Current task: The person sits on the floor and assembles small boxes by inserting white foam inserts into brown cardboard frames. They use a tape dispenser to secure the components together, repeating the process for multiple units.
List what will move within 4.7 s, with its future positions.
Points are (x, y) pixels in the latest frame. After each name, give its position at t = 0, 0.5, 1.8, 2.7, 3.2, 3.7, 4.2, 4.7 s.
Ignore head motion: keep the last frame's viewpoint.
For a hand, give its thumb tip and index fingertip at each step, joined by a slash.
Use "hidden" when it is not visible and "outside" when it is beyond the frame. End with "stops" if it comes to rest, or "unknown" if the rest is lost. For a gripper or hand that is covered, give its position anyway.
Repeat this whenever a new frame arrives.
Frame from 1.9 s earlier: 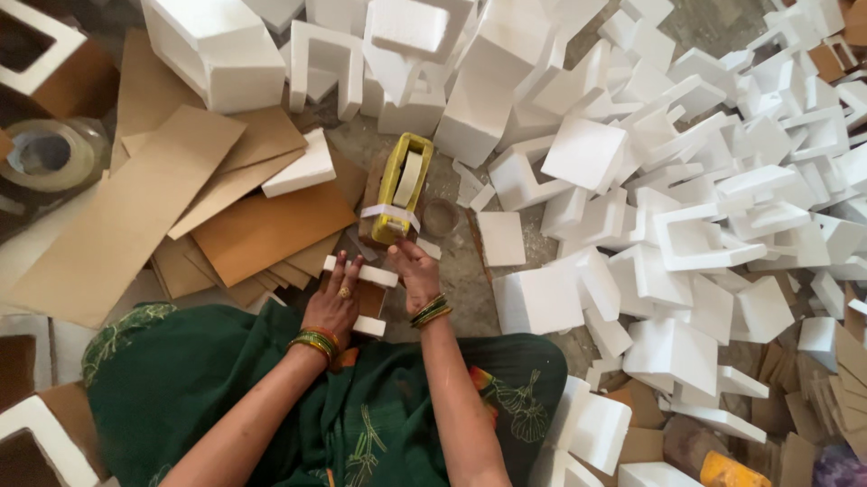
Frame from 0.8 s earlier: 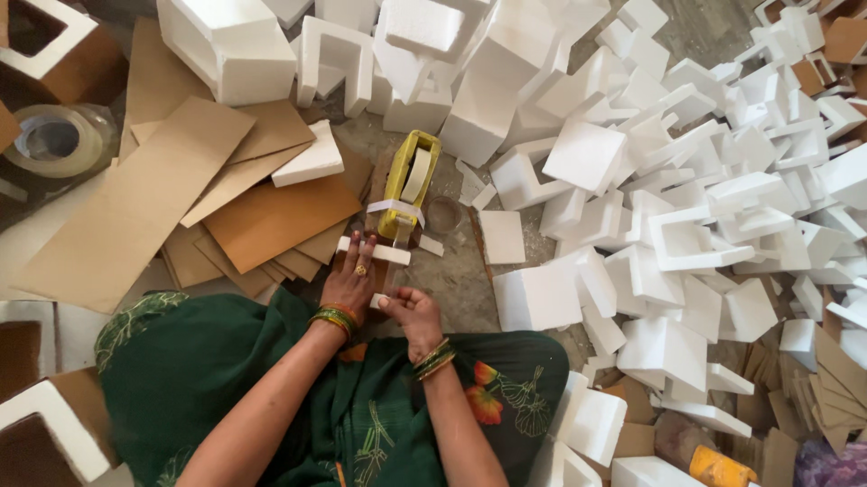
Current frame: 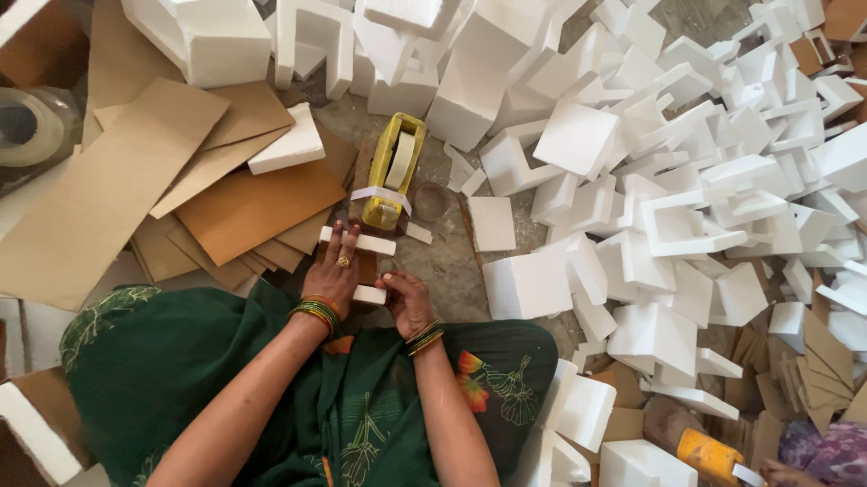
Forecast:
foam and cardboard box assembly: (362, 268) (364, 268) (359, 269) (366, 281) (372, 280) (372, 283) stops
left hand: (340, 279)/(351, 244) (339, 281)/(351, 244) (339, 277)/(350, 246) (350, 259)/(358, 231) (355, 254)/(362, 236) (352, 253)/(360, 232) (359, 264)/(364, 238) (361, 265)/(358, 236)
right hand: (391, 274)/(387, 272) (373, 270)/(376, 265) (381, 236)/(384, 239) (398, 273)/(401, 254) (395, 194)/(398, 198) (359, 282)/(361, 279) (370, 281)/(372, 272) (374, 244)/(383, 245)

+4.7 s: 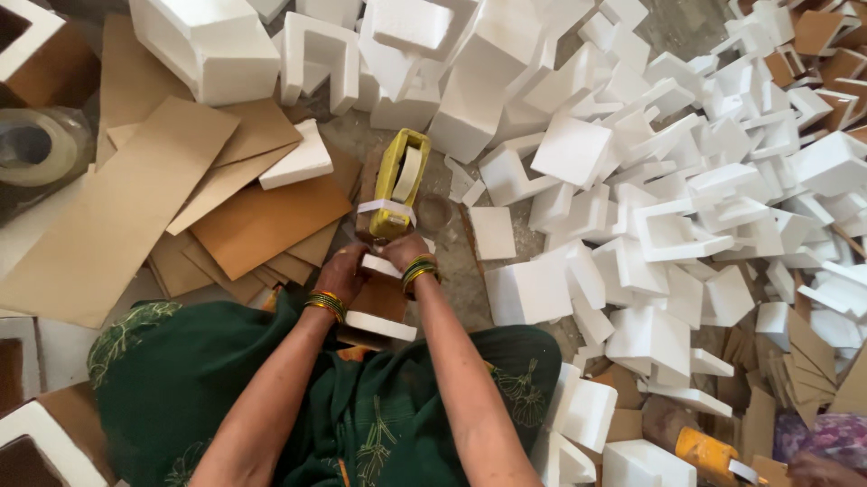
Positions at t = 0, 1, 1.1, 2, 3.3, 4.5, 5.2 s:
foam and cardboard box assembly: (382, 298) (384, 293) (387, 291) (355, 290) (369, 279) stops
left hand: (367, 276)/(364, 248) (366, 279)/(364, 262) (372, 270)/(379, 253) (380, 269)/(378, 268) (366, 228)/(371, 235) (371, 258)/(383, 242) (382, 270)/(374, 241)
right hand: (379, 256)/(387, 256) (399, 306)/(431, 265) (400, 306)/(439, 255) (584, 359)/(606, 344) (389, 268)/(394, 240) (389, 286)/(389, 276) (397, 234)/(394, 236)

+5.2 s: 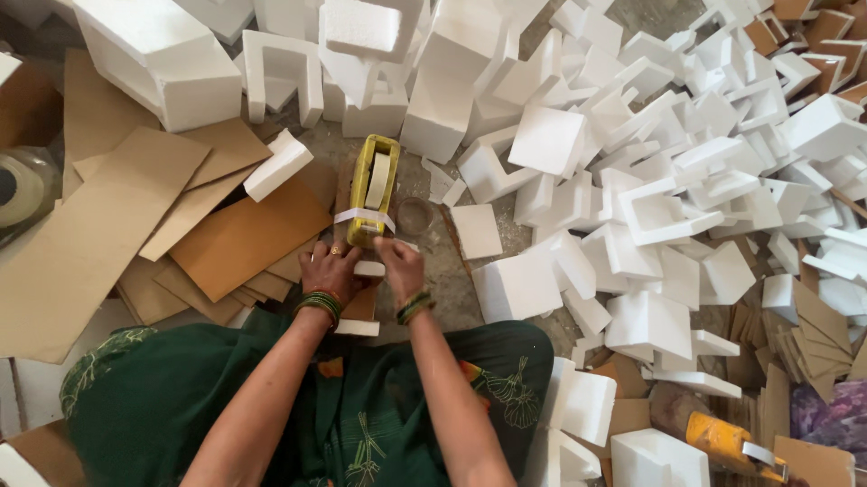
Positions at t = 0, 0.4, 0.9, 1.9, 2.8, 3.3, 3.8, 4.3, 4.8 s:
foam and cardboard box assembly: (359, 299) (365, 304) (363, 304) (370, 304) (363, 302) (376, 308) (377, 292) (357, 314) (365, 300)
left hand: (368, 284)/(357, 257) (364, 284)/(356, 257) (350, 284)/(357, 255) (348, 278)/(360, 258) (355, 287)/(360, 263) (361, 286)/(359, 253) (357, 286)/(355, 265) (336, 325)/(318, 306) (337, 314)/(314, 298)
right hand: (381, 246)/(379, 249) (373, 262)/(373, 265) (370, 286)/(381, 265) (354, 317)/(355, 308) (379, 257)/(387, 251) (365, 265)/(379, 252) (397, 276)/(388, 252) (380, 216)/(383, 220) (345, 363)/(348, 356)

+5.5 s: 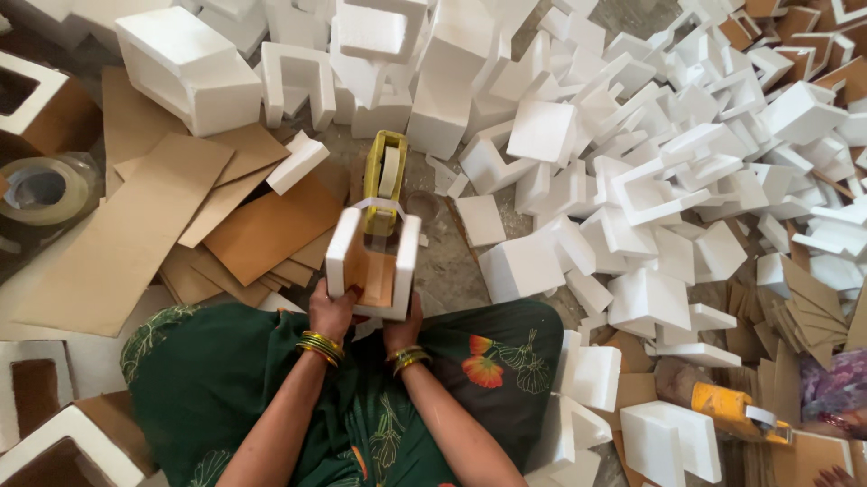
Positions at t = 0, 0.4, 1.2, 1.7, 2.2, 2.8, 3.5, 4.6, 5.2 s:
foam and cardboard box assembly: (373, 271) (381, 281) (408, 353) (442, 444) (385, 358) hidden hidden hidden hidden
white U-shaped foam insert: (520, 268) (520, 268) (520, 268) (520, 268) (520, 268) (520, 268) (520, 268) (479, 250) (432, 271)
short brown cardboard sheet: (225, 202) (225, 202) (225, 202) (225, 202) (225, 202) (225, 202) (221, 167) (301, 218) (373, 256)
left hand: (360, 287)/(353, 280) (354, 299)/(331, 277) (364, 351)/(393, 322) (408, 447)/(457, 474) (342, 359)/(359, 311) (192, 224)/(184, 201) (208, 186)/(201, 194) (280, 258)/(284, 264) (338, 271)/(344, 274)
right hand: (387, 299)/(394, 289) (409, 240)/(400, 239) (427, 256)/(412, 260) (463, 396)/(416, 337) (391, 308)/(386, 305) (409, 296)/(403, 296) (400, 298)/(394, 299) (475, 285)/(493, 263) (427, 283)/(422, 278)

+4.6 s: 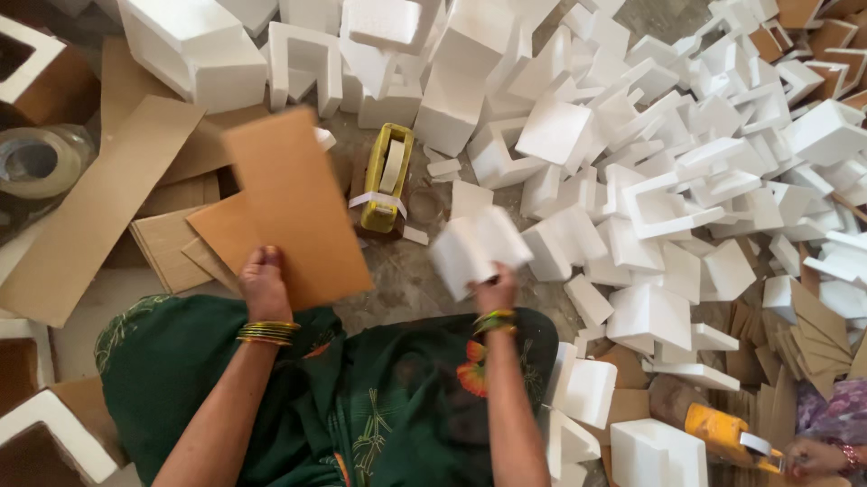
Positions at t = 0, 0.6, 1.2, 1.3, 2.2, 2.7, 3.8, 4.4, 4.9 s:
white U-shaped foam insert: (478, 252) (429, 270) (381, 289) (374, 292) (372, 288) (372, 286) (375, 285) (377, 291) (376, 283)
short brown cardboard sheet: (298, 210) (371, 251) (376, 279) (376, 276) (372, 289) (372, 285) (371, 282) (376, 291) (374, 280)
left hand: (274, 251)/(277, 257) (333, 267)/(339, 270) (357, 286)/(347, 287) (355, 291)/(343, 290) (354, 288)/(325, 280) (347, 278)/(335, 276) (358, 300)/(334, 281) (352, 300)/(331, 264) (354, 293)/(329, 255)
right hand: (472, 288)/(491, 266) (423, 284)/(419, 278) (393, 279)/(399, 282) (389, 284)/(398, 286) (377, 281)/(385, 275) (386, 268)/(392, 260) (390, 292)/(408, 288) (393, 253)/(395, 253) (368, 309)/(369, 294)

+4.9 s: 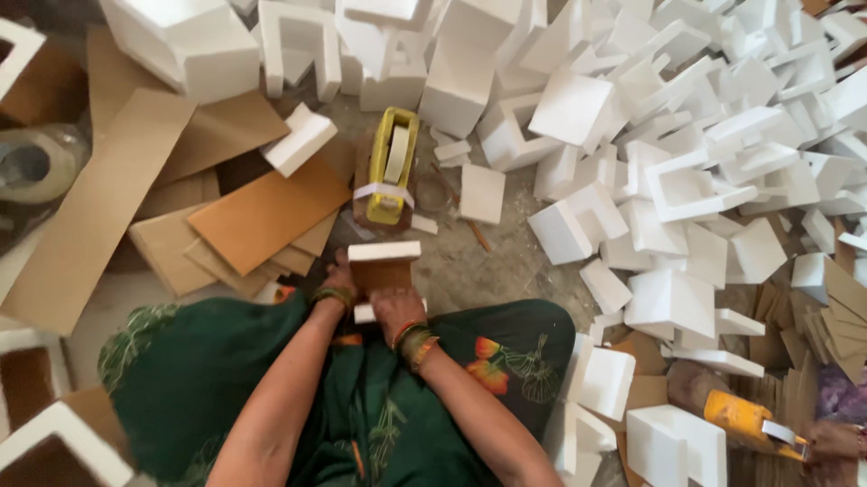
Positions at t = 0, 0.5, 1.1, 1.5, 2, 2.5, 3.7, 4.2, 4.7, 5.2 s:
white U-shaped foam insert: (385, 280) (385, 288) (403, 273) (481, 258) (606, 280) (446, 261) (409, 286) (413, 284) (408, 284) (386, 285)
short brown cardboard sheet: (382, 277) (381, 287) (407, 271) (495, 265) (618, 289) (462, 254) (405, 280) (413, 278) (406, 277) (379, 276)
long brown cardboard strip: (98, 210) (98, 210) (96, 179) (151, 145) (386, 264) (376, 289) (434, 257) (429, 248) (426, 292) (399, 290)
left hand: (363, 288)/(336, 249) (219, 194)/(142, 136) (106, 276)/(49, 253) (75, 239)/(101, 229) (378, 306)/(383, 284) (343, 284)/(302, 255) (391, 310)/(412, 280) (398, 300)/(413, 284) (402, 300)/(411, 284) (383, 302)/(387, 289)
right hand: (377, 309)/(378, 294) (384, 319)/(380, 314) (388, 314)/(400, 294) (451, 287)/(472, 281) (544, 298)/(567, 293) (414, 277)/(439, 265) (381, 320)/(379, 306) (451, 235)/(460, 221) (414, 273)/(423, 266) (405, 275)/(401, 252)

